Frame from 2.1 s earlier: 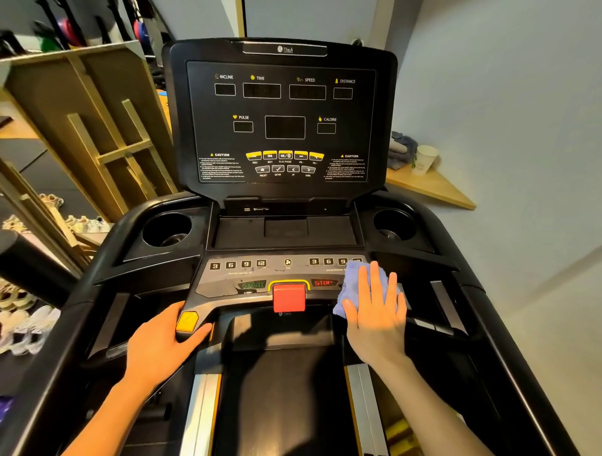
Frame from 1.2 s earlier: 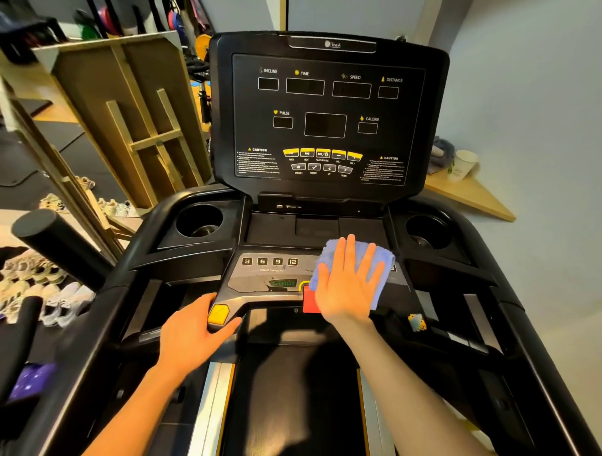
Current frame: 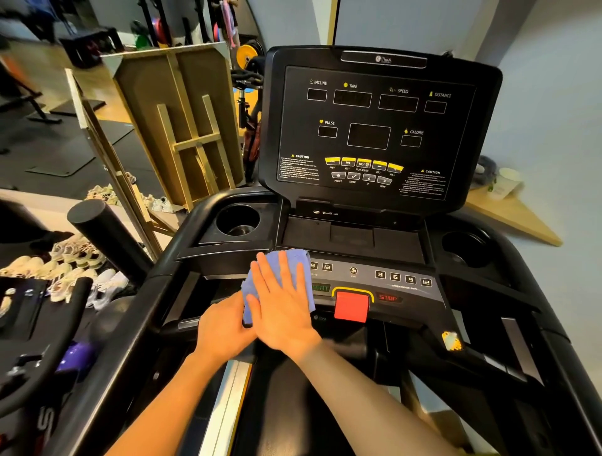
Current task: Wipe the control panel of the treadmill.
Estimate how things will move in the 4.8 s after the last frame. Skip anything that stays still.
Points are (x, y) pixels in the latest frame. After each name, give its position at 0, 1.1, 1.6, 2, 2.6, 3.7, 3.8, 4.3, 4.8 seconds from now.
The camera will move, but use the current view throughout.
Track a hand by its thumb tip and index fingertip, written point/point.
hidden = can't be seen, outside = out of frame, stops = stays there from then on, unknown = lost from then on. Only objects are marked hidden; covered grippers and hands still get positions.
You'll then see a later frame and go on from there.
blue cloth: (278, 282) (321, 295) (377, 308) (416, 318) (446, 337) (362, 276) (348, 273) (283, 282) (277, 292)
left hand: (264, 311)/(254, 318) (273, 317)/(256, 295) (273, 317)/(256, 295) (273, 318)/(255, 296) (272, 317)/(254, 295) (274, 316)/(258, 296) (273, 317)/(257, 296) (267, 315)/(251, 317) (266, 319)/(257, 309)
right hand: (250, 295)/(259, 265) (312, 319)/(304, 286) (367, 327)/(366, 296) (405, 340)/(402, 318) (423, 356)/(439, 324) (328, 267)/(347, 242) (313, 267)/(332, 241) (251, 303)/(254, 268) (255, 317)/(247, 300)

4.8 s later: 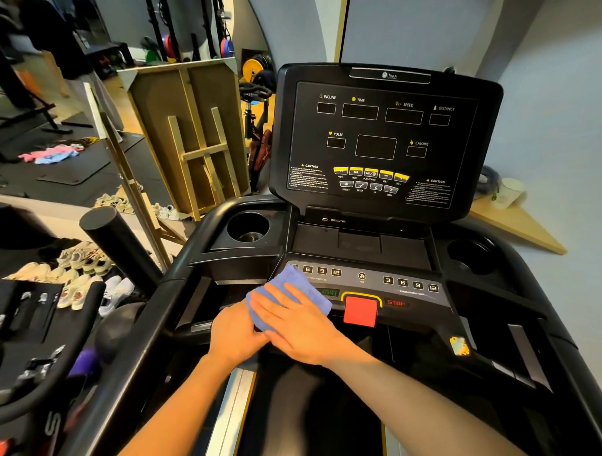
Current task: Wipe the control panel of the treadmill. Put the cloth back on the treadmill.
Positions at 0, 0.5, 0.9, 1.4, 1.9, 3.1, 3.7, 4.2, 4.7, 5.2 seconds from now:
blue cloth: (288, 296) (325, 301) (367, 306) (414, 319) (446, 329) (335, 275) (305, 283) (377, 297) (446, 327) (453, 336)
left hand: (277, 322)/(268, 313) (286, 321)/(267, 305) (284, 321)/(265, 297) (285, 321)/(264, 299) (285, 321)/(265, 300) (285, 320)/(266, 300) (285, 320)/(269, 306) (284, 323)/(268, 302) (284, 321)/(267, 302) (285, 321)/(264, 298)
right hand: (267, 321)/(258, 304) (317, 335)/(299, 308) (358, 337)/(341, 308) (405, 346)/(388, 317) (435, 348)/(425, 327) (304, 273)/(319, 246) (280, 295)/(283, 267) (356, 304)/(356, 275) (427, 334)/(437, 299) (439, 344)/(431, 324)

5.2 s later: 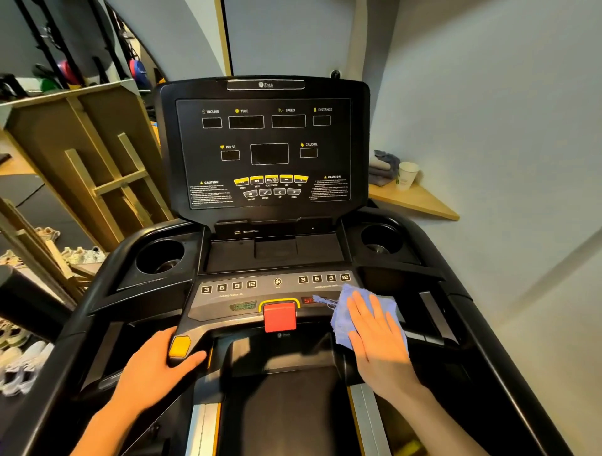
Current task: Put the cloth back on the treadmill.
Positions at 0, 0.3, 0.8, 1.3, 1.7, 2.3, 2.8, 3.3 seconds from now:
blue cloth: (367, 318) (369, 324) (372, 325) (368, 315) (317, 256) (277, 251) (283, 254) (279, 245)
left hand: (202, 348)/(182, 328) (283, 295)/(276, 278) (357, 293)/(351, 286) (344, 289)/(338, 288) (285, 244)/(282, 243) (253, 229)/(249, 227) (262, 236)/(250, 233) (261, 260)/(255, 253)
right hand: (356, 329)/(348, 312) (382, 308)/(371, 293) (395, 308)/(389, 306) (393, 290)/(388, 290) (346, 238)/(341, 235) (302, 227)/(303, 222) (304, 237)/(310, 233) (298, 263)/(300, 259)

